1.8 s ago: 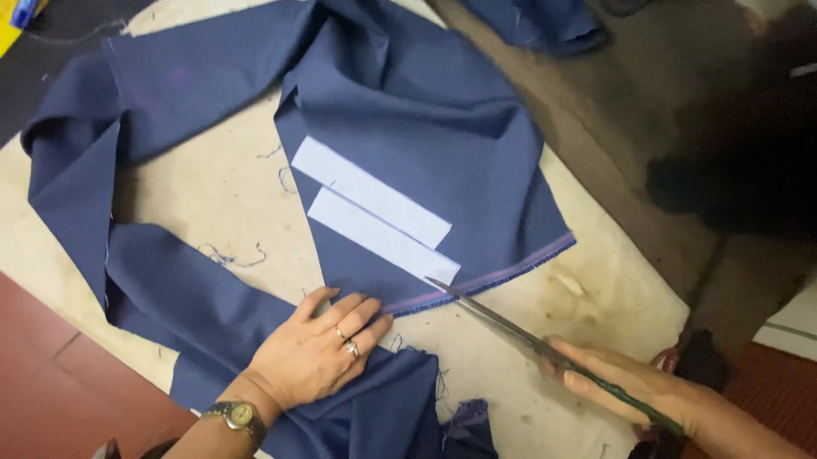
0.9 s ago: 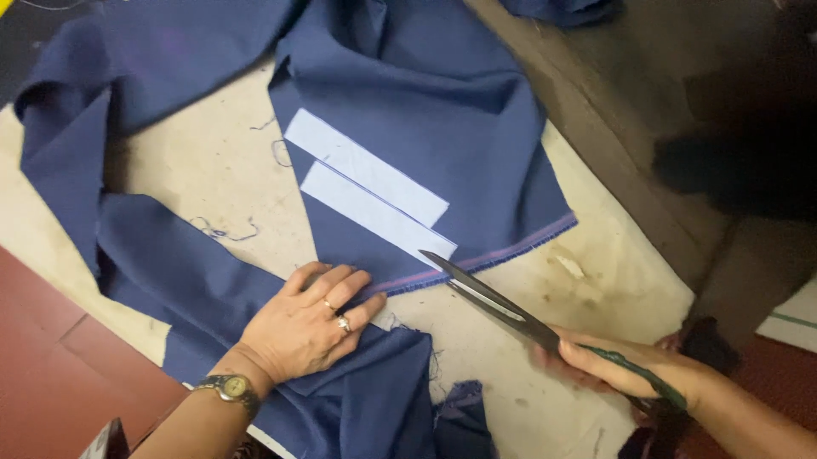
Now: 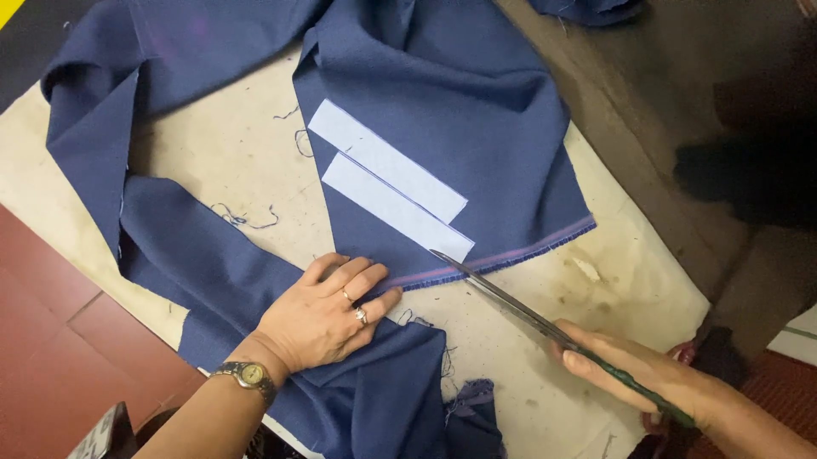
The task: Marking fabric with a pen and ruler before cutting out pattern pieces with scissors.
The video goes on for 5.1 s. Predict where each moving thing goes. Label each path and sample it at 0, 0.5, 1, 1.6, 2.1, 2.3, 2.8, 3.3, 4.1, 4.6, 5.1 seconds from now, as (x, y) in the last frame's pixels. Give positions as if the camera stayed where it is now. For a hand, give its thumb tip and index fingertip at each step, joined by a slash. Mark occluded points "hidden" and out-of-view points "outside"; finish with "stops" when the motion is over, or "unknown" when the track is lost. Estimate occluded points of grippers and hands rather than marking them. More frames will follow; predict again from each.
large scissors with green handles: (562, 339) (561, 338) (559, 336) (561, 337) (541, 326) (536, 324) (525, 316) (516, 308) (486, 289) (472, 280) (474, 283)
right hand: (561, 358)/(558, 368) (557, 356)/(554, 364) (556, 356)/(524, 337) (552, 356)/(546, 361) (534, 343)/(516, 332) (528, 339)/(516, 333) (520, 335)/(506, 321) (503, 326)/(510, 326) (468, 300)/(462, 304) (447, 286)/(467, 308) (457, 298)/(493, 309)

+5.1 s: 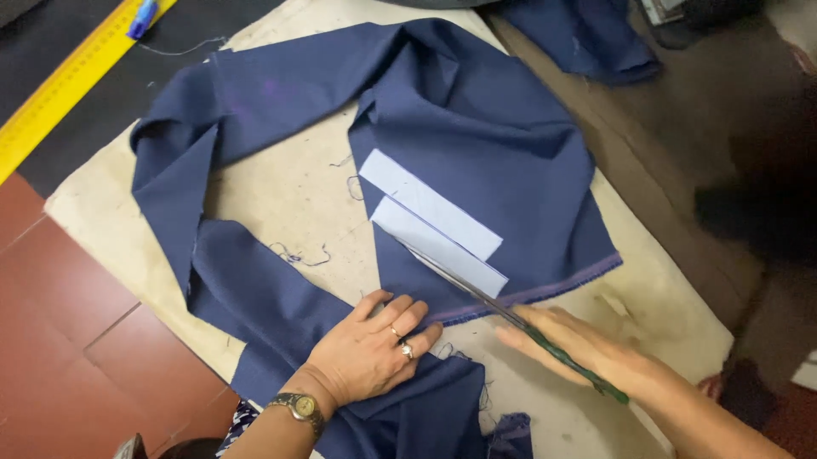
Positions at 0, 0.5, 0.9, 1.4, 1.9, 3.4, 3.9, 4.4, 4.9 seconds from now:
large scissors with green handles: (514, 320) (601, 426) outside outside (439, 428) (538, 453) (613, 417) (623, 368) (628, 366)
triangular navy fabric offcut: hidden (418, 287) (415, 290) (429, 303) (436, 297) stops
left hand: (422, 360)/(440, 327) (426, 356)/(439, 321) (412, 350)/(426, 327) (401, 285)/(419, 276) (399, 280)/(417, 272) (416, 288)/(430, 277) (475, 350)/(491, 313) (481, 343)/(497, 305) (478, 343)/(494, 306)
right hand: (499, 335)/(534, 345) (602, 455)/(596, 435) outside outside (441, 419)/(399, 435) (549, 453)/outside (625, 416)/outside (635, 384)/(609, 364) (658, 408)/(610, 367)

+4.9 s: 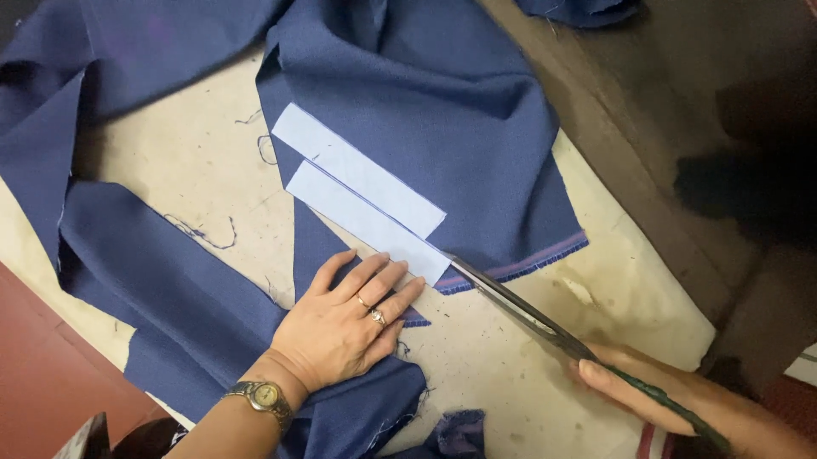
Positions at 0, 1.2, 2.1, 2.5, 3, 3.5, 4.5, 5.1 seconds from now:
large scissors with green handles: (580, 352) (576, 349) (563, 341) (564, 341) (556, 342) (544, 326) (534, 322) (526, 311)
left hand: (403, 324)/(422, 281) (403, 322)/(422, 281) (402, 323)/(420, 282) (401, 322)/(419, 281) (401, 322)/(417, 281) (400, 322)/(414, 280) (366, 304)/(378, 254) (354, 290)/(370, 243)
right hand: (606, 402)/(562, 353) (579, 372)/(577, 358) (553, 360)/(577, 377) (554, 359)/(585, 374) outside/(556, 350) (532, 344)/(563, 363) (604, 434)/(548, 326) (519, 330)/(518, 348)

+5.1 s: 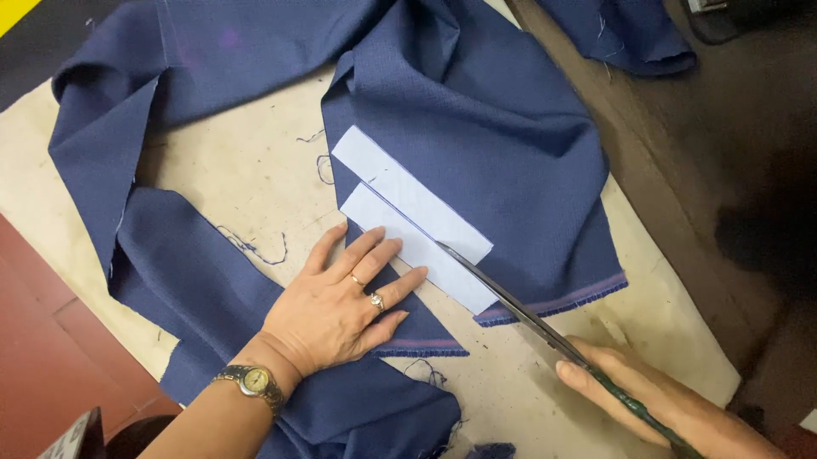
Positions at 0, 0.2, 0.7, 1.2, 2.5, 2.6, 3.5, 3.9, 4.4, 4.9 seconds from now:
large scissors with green handles: (566, 348) (565, 347) (565, 346) (546, 334) (528, 317) (528, 317) (512, 305) (511, 304) (502, 296) (498, 291)
left hand: (405, 318)/(425, 272) (404, 319)/(425, 272) (403, 318)/(424, 272) (407, 314)/(412, 257) (403, 308)/(399, 251) (404, 308)/(399, 250) (400, 300)/(384, 240) stops
right hand: (560, 367)/(555, 384) (556, 367)/(588, 389) (557, 367)/(593, 388) (548, 358)/(530, 339) (521, 332)/(502, 326) (521, 335)/(526, 350) (498, 318)/(490, 326) (501, 320)/(527, 344) (488, 312)/(482, 333) (483, 303)/(489, 330)

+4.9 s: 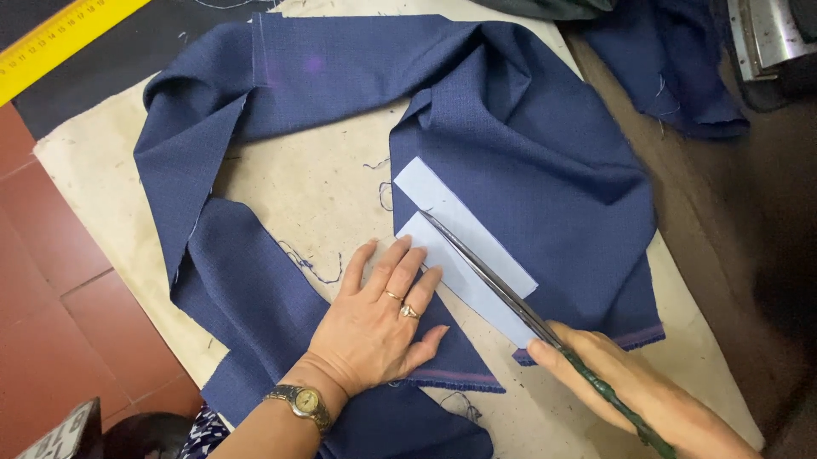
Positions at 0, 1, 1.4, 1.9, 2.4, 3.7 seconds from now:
large scissors with green handles: (544, 333) (531, 321) (517, 306) (578, 331) (480, 435) (294, 377)
light blue rectangular fabric strip: (463, 280) (463, 280) (463, 280) (463, 280) (469, 280) (428, 266)
left hand: (448, 333)/(438, 270) (450, 334)/(439, 271) (449, 333)/(438, 271) (434, 299)/(423, 252) (403, 217)/(388, 216) (338, 214)/(331, 203)
right hand: (530, 344)/(531, 372) (513, 328)/(536, 356) (500, 313)/(507, 349) (561, 348)/(529, 332) outside (210, 425)/(282, 374)

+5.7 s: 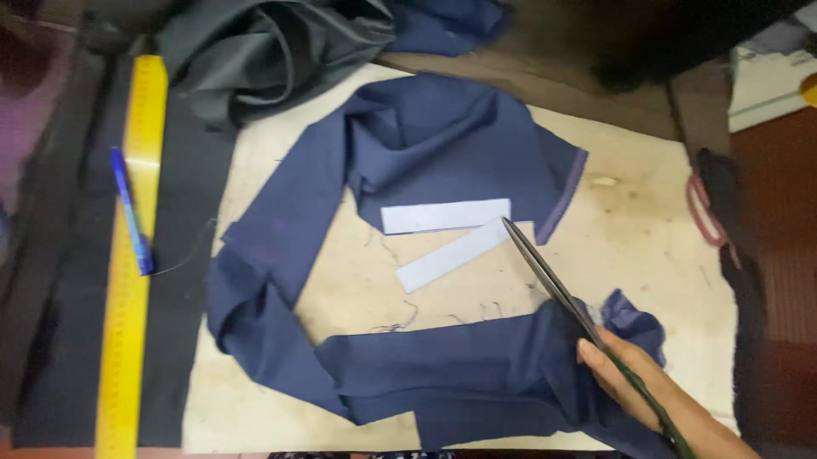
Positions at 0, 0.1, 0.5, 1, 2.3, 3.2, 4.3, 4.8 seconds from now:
large scissors with green handles: (590, 331) (606, 326) (593, 342) (546, 321) (625, 250) (612, 176) (612, 178) (598, 184)
light blue rectangular fabric strip: (452, 255) (452, 255) (455, 255) (441, 301) stops
right hand: (580, 340)/(584, 363) (594, 334)/(594, 354) (596, 329)/(579, 369) (553, 321)/(532, 346) (625, 252)/(618, 289) (698, 186)/(618, 182) (689, 198)/(618, 187) (679, 213)/(602, 191)

